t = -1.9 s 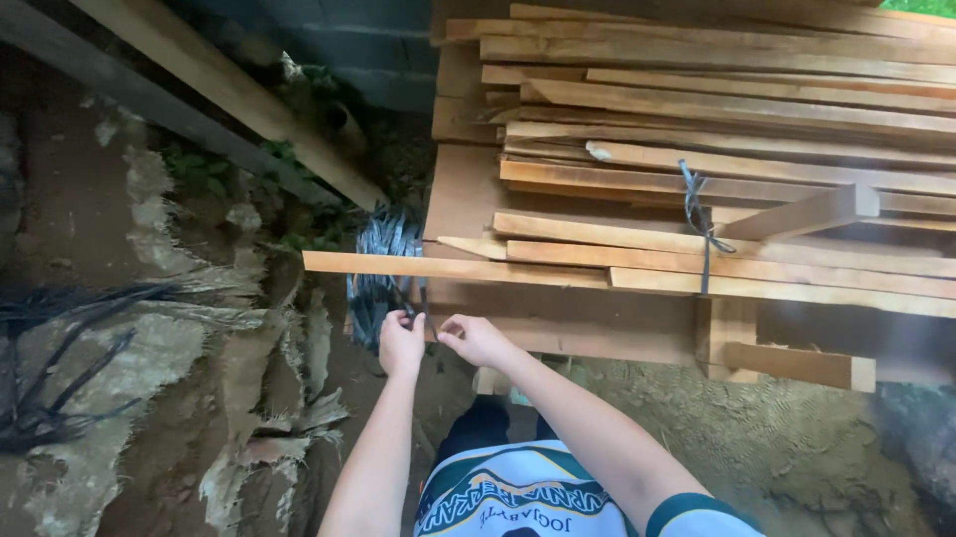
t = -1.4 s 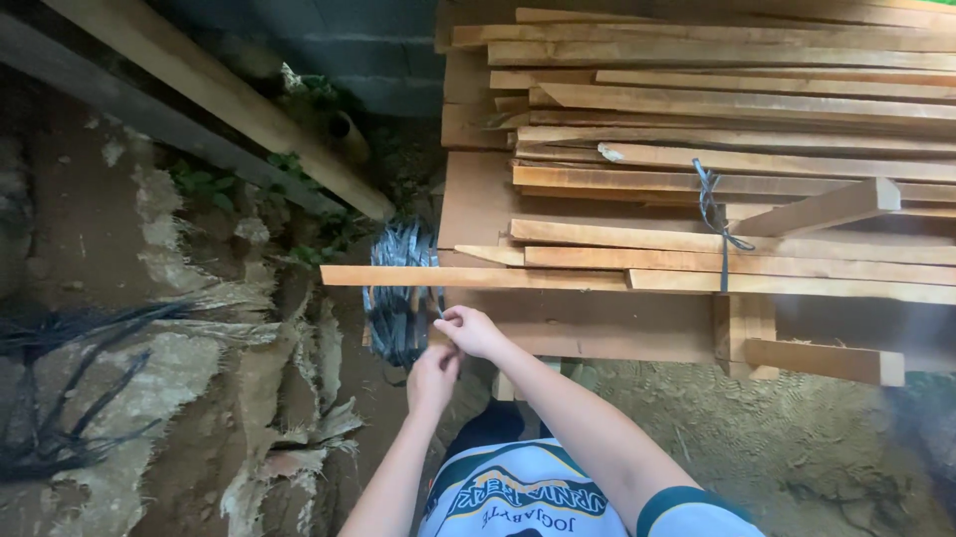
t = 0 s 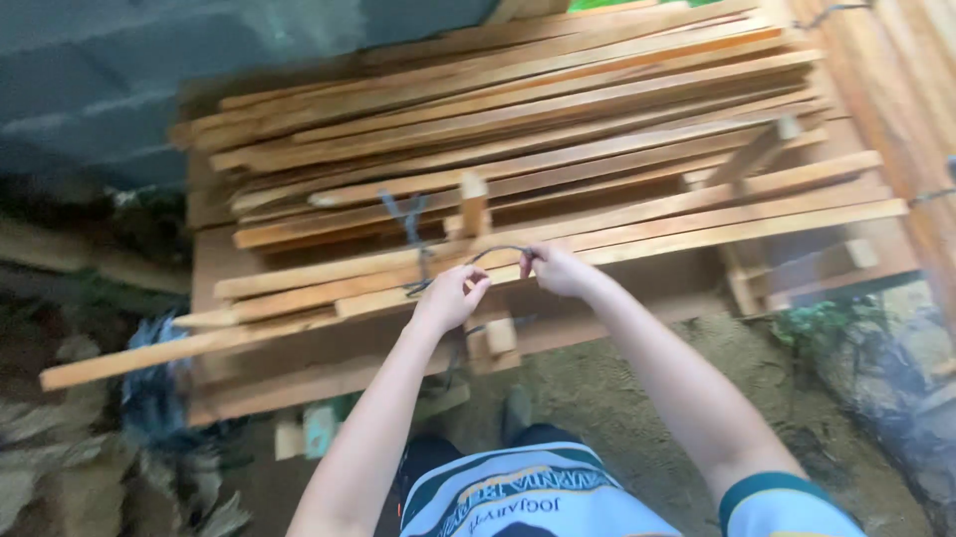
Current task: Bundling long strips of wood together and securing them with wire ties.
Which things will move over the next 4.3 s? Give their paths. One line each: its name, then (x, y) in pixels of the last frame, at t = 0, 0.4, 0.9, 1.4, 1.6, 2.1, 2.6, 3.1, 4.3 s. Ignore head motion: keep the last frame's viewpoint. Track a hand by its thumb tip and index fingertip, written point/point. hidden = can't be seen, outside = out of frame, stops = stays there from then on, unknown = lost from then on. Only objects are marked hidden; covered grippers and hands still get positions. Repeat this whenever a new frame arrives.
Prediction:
dark tie strip: (511, 248) (634, 249) (696, 240) (709, 229) (712, 226) (707, 236) (708, 235) (705, 239) (628, 314)
small bundle of wood strips: (538, 251) (538, 251) (538, 251) (563, 258) (565, 250) (559, 266) (560, 260) (557, 261) (546, 263)
left hand: (484, 286)/(486, 282) (563, 268)/(550, 260) (657, 267)/(638, 203) (667, 266)/(643, 210) (670, 265)/(648, 211) (665, 270)/(647, 215) (669, 265)/(654, 207) (666, 267)/(653, 209) (648, 210)/(632, 218)
right hand: (542, 265)/(526, 276) (645, 269)/(635, 263) (689, 250)/(671, 274) (686, 220)/(665, 250) (693, 212)/(671, 247) (684, 225)/(667, 251) (686, 219)/(669, 248) (682, 224)/(662, 259) (661, 303)/(663, 314)

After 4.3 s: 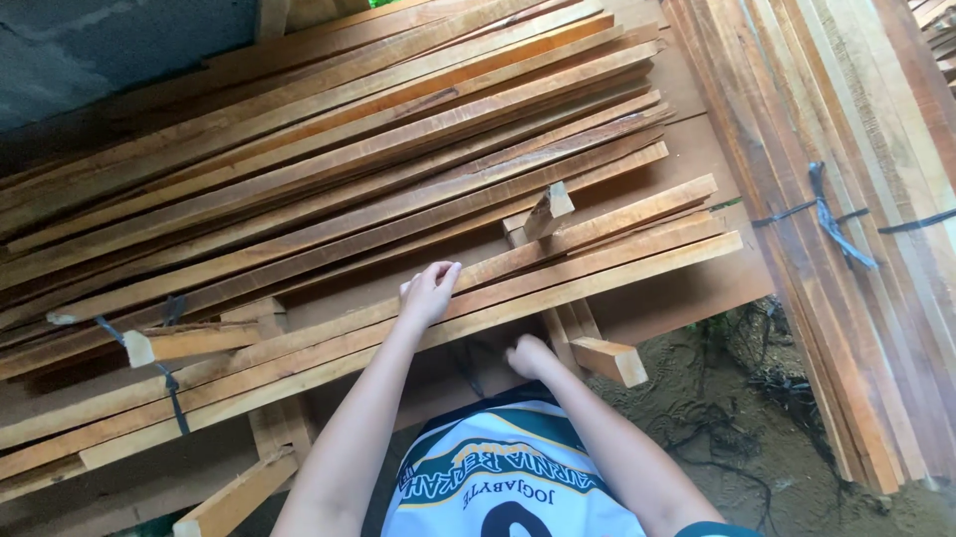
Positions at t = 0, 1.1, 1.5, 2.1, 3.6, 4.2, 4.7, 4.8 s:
dark tie strip: (475, 365) (468, 394) (463, 255) (464, 269) (477, 264) (478, 267) (484, 297) (479, 291)
left hand: (456, 268)/(452, 269) (479, 271)/(462, 283) (486, 274)/(480, 281) (475, 267)/(472, 279) (483, 268)/(476, 282) (469, 286)/(477, 278) (461, 280)/(470, 285) (463, 279)/(473, 289)
right hand: (508, 351)/(517, 356) (496, 321)/(504, 314) (491, 319)/(496, 319) (490, 337)/(489, 351) (474, 299)/(484, 271) (474, 278)/(471, 276) (473, 251)/(475, 244) (463, 240)/(466, 231)

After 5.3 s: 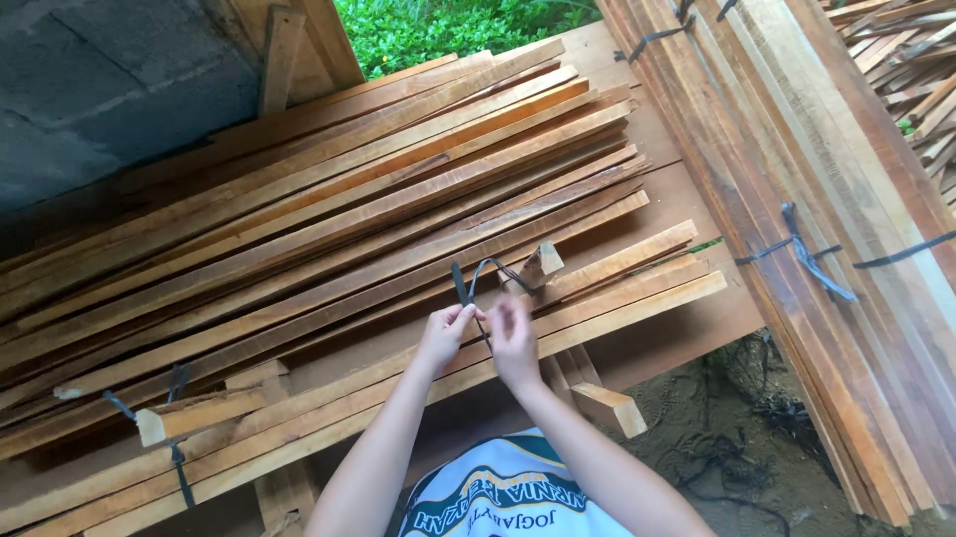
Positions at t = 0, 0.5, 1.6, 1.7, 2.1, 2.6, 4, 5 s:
dark tie strip: (480, 316) (487, 305) (472, 302) (473, 298) (471, 298) (474, 300) (471, 304) (481, 335)
left hand: (472, 308)/(481, 319) (473, 303)/(479, 306) (483, 312)/(472, 314) (483, 307)/(478, 312) (477, 299)/(453, 270) (466, 296)/(475, 306) (469, 296)/(472, 302) (464, 301)/(464, 318)
right hand: (491, 313)/(496, 304) (489, 313)/(479, 315) (484, 312)/(477, 307) (481, 311)/(472, 313) (476, 305)/(472, 318) (480, 298)/(476, 307) (478, 311)/(475, 294) (474, 344)/(485, 346)

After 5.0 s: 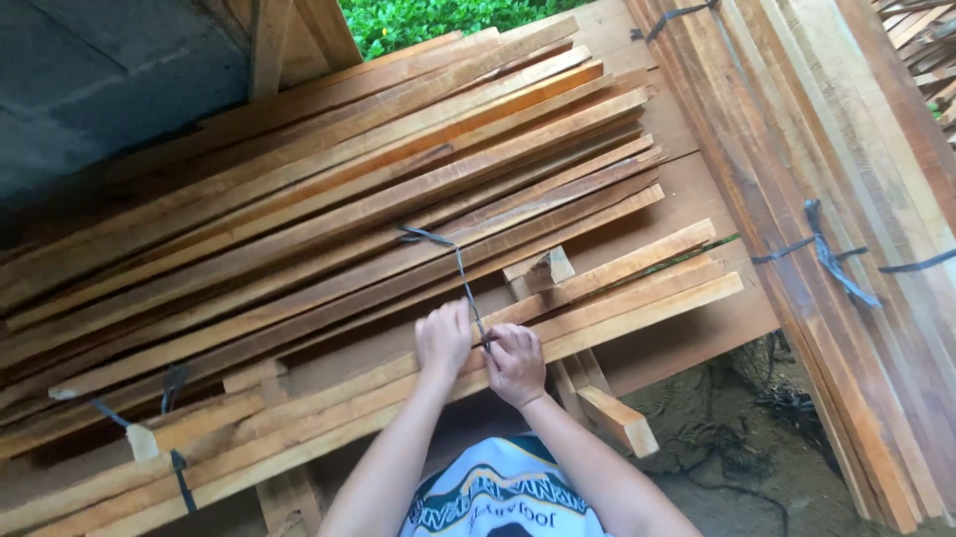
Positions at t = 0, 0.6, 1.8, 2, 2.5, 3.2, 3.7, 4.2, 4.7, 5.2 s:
dark tie strip: (484, 337) (482, 329) (484, 324) (483, 320) (477, 319) (478, 323) (483, 323) (485, 323) (474, 317) (461, 299)
left hand: (466, 302)/(467, 318) (480, 393)/(466, 332) (473, 316)/(478, 318) (482, 317)/(485, 315) (471, 296)/(479, 304) (459, 290)/(469, 297) (481, 299)/(491, 310) (478, 299)/(484, 304) (458, 292)/(469, 300) (447, 287)/(459, 297)
right hand: (477, 348)/(488, 349) (483, 347)/(488, 337) (480, 341)/(490, 340) (482, 340)/(492, 342) (481, 345)/(489, 342) (474, 346)/(487, 356) (476, 343)/(486, 350) (482, 331)/(488, 349) (474, 323)/(474, 340) (461, 308)/(473, 314)

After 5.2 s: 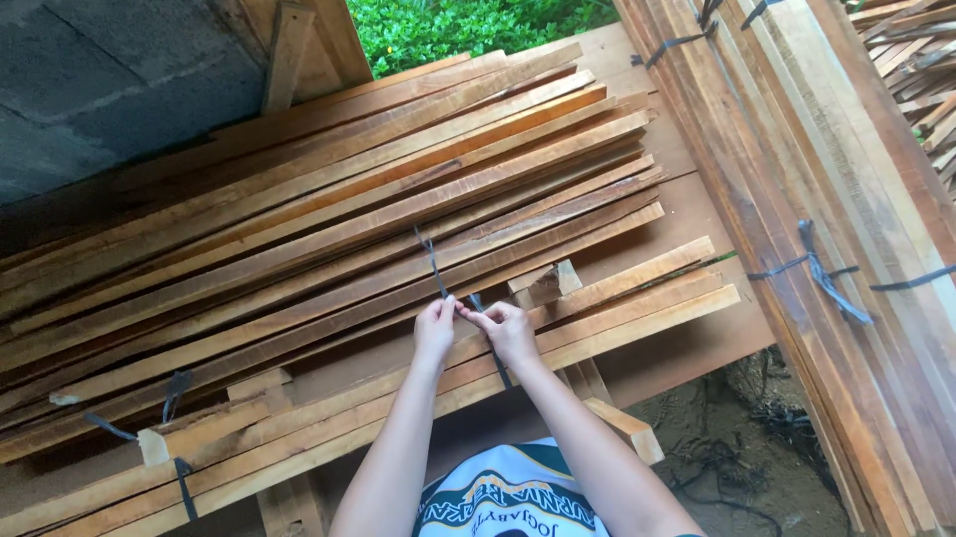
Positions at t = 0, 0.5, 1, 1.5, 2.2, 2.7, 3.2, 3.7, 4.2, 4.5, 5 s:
dark tie strip: (466, 310) (485, 315) (490, 328) (488, 329) (495, 333) (493, 331) (492, 343) (488, 340) (484, 335) (483, 335) (476, 311)
left hand: (452, 298)/(463, 309) (466, 318)/(486, 297) (469, 331)/(475, 326) (479, 322)/(480, 316) (480, 326)/(481, 323) (481, 325)/(481, 325) (467, 329)/(467, 329) (483, 314)/(483, 321) (468, 308)/(474, 315) (473, 306)/(467, 309) (465, 289)/(471, 292)
right hand: (467, 320)/(479, 325) (478, 314)/(477, 326) (481, 316)/(480, 317) (479, 320)/(490, 307) (487, 328)/(491, 334) (495, 329)/(501, 333) (506, 361)/(515, 366) (504, 356)/(508, 360) (504, 330)/(499, 336) (498, 350)/(495, 357) (476, 327)/(482, 309)

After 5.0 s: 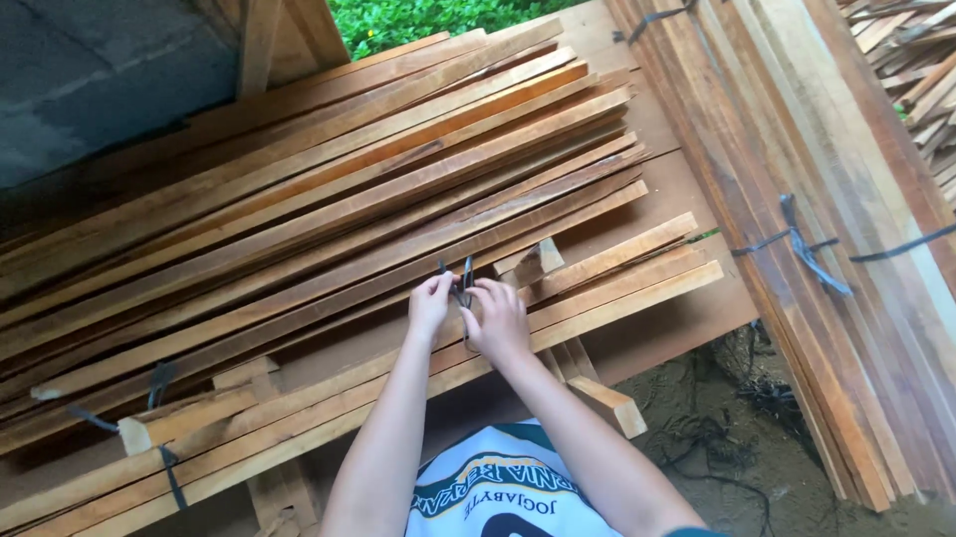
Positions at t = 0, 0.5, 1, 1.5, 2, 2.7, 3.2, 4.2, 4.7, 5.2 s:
dark tie strip: (463, 295) (473, 319) (471, 312) (477, 319) stops
small bundle of wood strips: (335, 403) (335, 403) (335, 403) (335, 403) (335, 403) (358, 404) stops
left hand: (452, 275)/(458, 278) (473, 310)/(474, 310) (473, 314)/(474, 317) (473, 317)/(473, 316) (400, 374)/(347, 332) (389, 426)/(362, 362) (394, 421)/(368, 359) (400, 419)/(373, 357) (392, 409)/(358, 368) (387, 405)/(354, 368)
right hand: (463, 312)/(468, 293) (462, 291)/(460, 298) (458, 285)/(457, 293) (451, 282)/(448, 292) (456, 373)/(456, 323) (482, 391)/(458, 321) (482, 389)/(459, 318) (481, 386)/(468, 311) (468, 406)/(447, 329) (462, 401)/(443, 332)

